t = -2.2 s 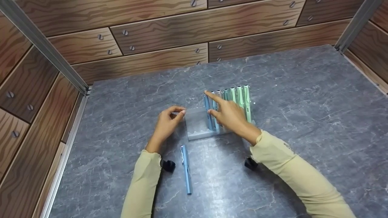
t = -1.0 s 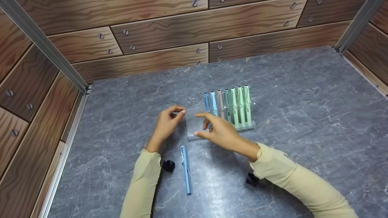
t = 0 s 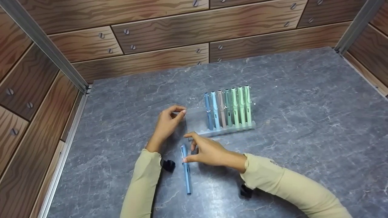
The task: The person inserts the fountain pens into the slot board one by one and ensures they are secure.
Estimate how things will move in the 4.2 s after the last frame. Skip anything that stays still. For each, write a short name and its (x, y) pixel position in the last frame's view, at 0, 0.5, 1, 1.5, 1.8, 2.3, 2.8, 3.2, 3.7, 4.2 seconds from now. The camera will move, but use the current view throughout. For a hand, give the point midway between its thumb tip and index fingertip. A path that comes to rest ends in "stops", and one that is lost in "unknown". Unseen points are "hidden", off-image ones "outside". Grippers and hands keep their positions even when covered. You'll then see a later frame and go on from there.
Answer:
blue fountain pen: (186, 170) (186, 170) (186, 170) (186, 170) (187, 170) (191, 169) (194, 168) (194, 168) (196, 161) (199, 152)
right hand: (189, 149) (189, 154) (188, 156) (187, 156) (187, 156) (190, 156) (192, 155) (191, 153) (194, 146) (198, 138)

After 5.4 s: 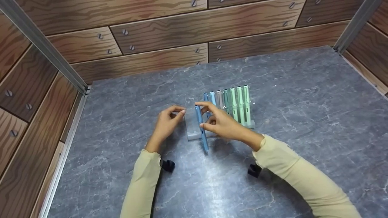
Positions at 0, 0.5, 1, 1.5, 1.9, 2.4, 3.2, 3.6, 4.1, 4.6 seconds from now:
blue fountain pen: (202, 128) (202, 123) (202, 116) stops
right hand: (203, 118) (203, 112) (205, 107) (206, 106) (205, 109) (207, 109) (206, 109) (204, 107) stops

